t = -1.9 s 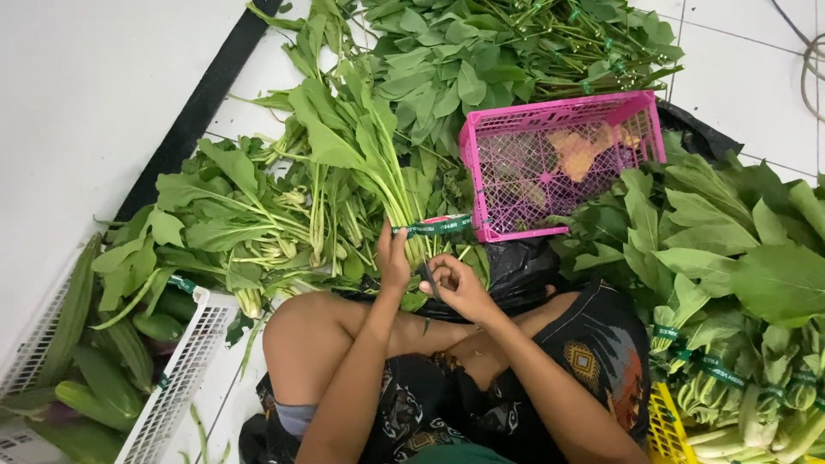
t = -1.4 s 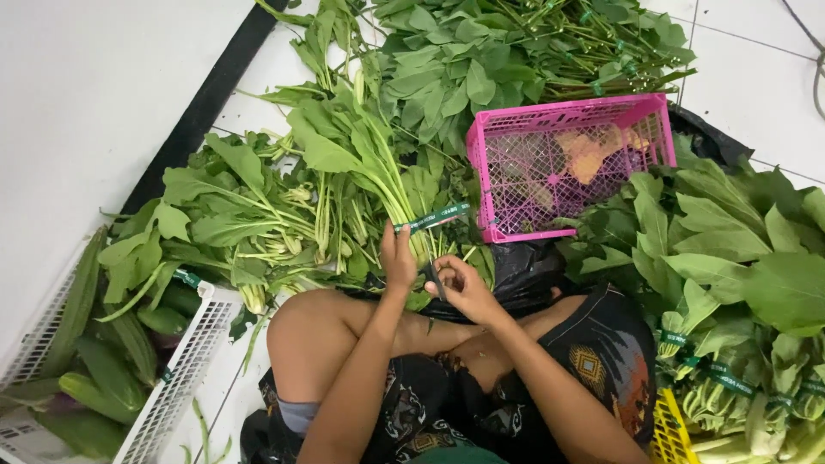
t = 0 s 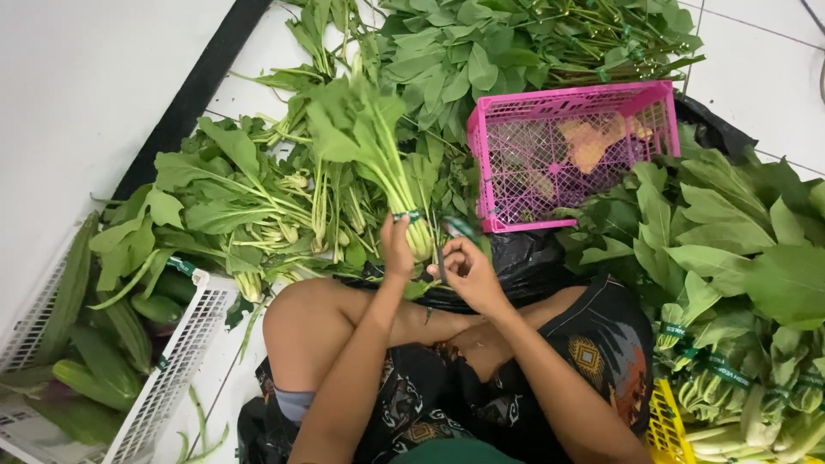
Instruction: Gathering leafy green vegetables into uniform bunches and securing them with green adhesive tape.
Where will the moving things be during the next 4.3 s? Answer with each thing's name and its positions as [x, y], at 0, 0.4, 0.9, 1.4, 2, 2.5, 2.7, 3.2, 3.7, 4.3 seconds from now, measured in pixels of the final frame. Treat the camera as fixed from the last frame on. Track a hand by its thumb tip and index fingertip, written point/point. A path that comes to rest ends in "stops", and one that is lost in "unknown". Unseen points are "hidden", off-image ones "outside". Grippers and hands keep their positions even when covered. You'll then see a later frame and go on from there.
taped bunch of leafy greens: [380, 155] [386, 157] [433, 179] [488, 182] [672, 238] [724, 285] [724, 282] [709, 276] [766, 304] [766, 304]
roll of green tape: [462, 232] [492, 253] [522, 261] stops
left hand: [404, 217]/[414, 210] [422, 211]/[424, 215] [440, 229]/[454, 215] [512, 234]/[494, 227] outside/[812, 345] outside outside outside [698, 349]/[730, 325] [370, 243]/[370, 231]
right hand: [438, 269]/[442, 256] [441, 250]/[444, 251] [452, 249]/[455, 247] [528, 319]/[534, 299] [775, 424]/outside outside outside [823, 438]/outside outside [517, 239]/[516, 222]

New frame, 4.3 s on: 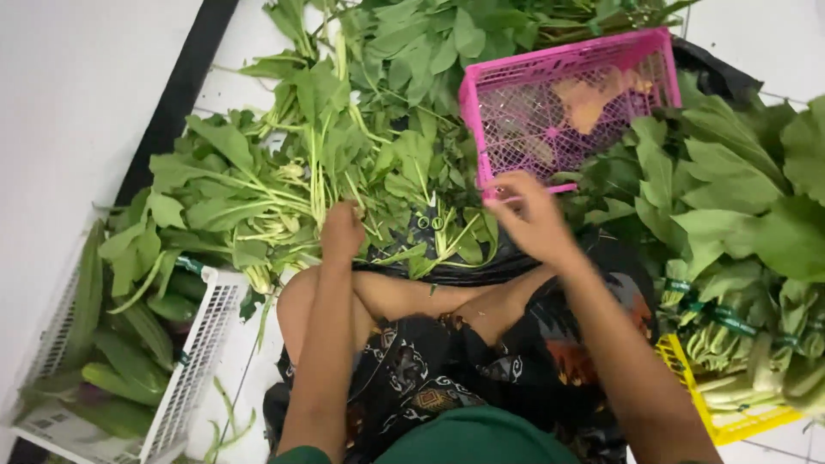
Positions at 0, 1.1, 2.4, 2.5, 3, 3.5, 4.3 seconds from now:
thin leafy green stalk: [343, 161] [346, 160] [389, 172] stops
broad-leaved green stalk: [264, 187] [264, 187] [264, 187] [252, 178] [277, 152] [302, 138] [141, 200]
left hand: [354, 218]/[354, 205] [359, 176]/[357, 177] [213, 189]/[220, 189] [211, 189]/[221, 188] [205, 195]/[213, 191] [267, 148]/[296, 149] [158, 204]/[149, 207]
right hand: [488, 203]/[485, 187] [401, 221]/[403, 217] [295, 212]/[288, 189] [298, 208]/[290, 186] [315, 200]/[313, 194] [305, 210]/[307, 196] [260, 213]/[272, 194]

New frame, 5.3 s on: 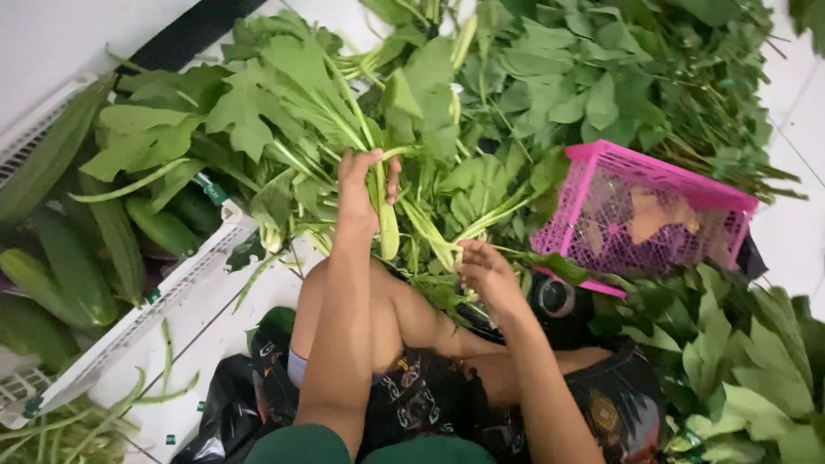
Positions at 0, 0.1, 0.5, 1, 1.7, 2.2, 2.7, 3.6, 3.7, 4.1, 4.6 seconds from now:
broad-leaved green stalk: [355, 135] [388, 143] [421, 167] [431, 172] [464, 200] [464, 201] [448, 214] [488, 238] [494, 241] [479, 227] [459, 221]
leafy green stalk: [415, 217] [422, 232] [433, 261] [601, 244] [526, 226] [511, 230] [482, 236] [518, 241] [516, 239] [518, 239] [517, 246]
left hand: [377, 151]/[375, 144] [409, 160]/[419, 173] [434, 192]/[433, 182] [447, 186]/[453, 172] [452, 207]/[435, 214] [485, 223]/[480, 237] [443, 213]/[423, 232] [493, 271]/[468, 278] [498, 276]/[475, 283] [478, 254]/[469, 249] [476, 246]/[449, 242]
right hand: [461, 269]/[459, 245] [466, 282]/[459, 257] [472, 300]/[466, 299] [599, 314]/[589, 300] [511, 272]/[514, 261] [500, 290]/[491, 258] [474, 273]/[470, 277] [501, 274]/[484, 275] [502, 273]/[487, 270] [501, 266]/[492, 274] [496, 280]/[492, 280]

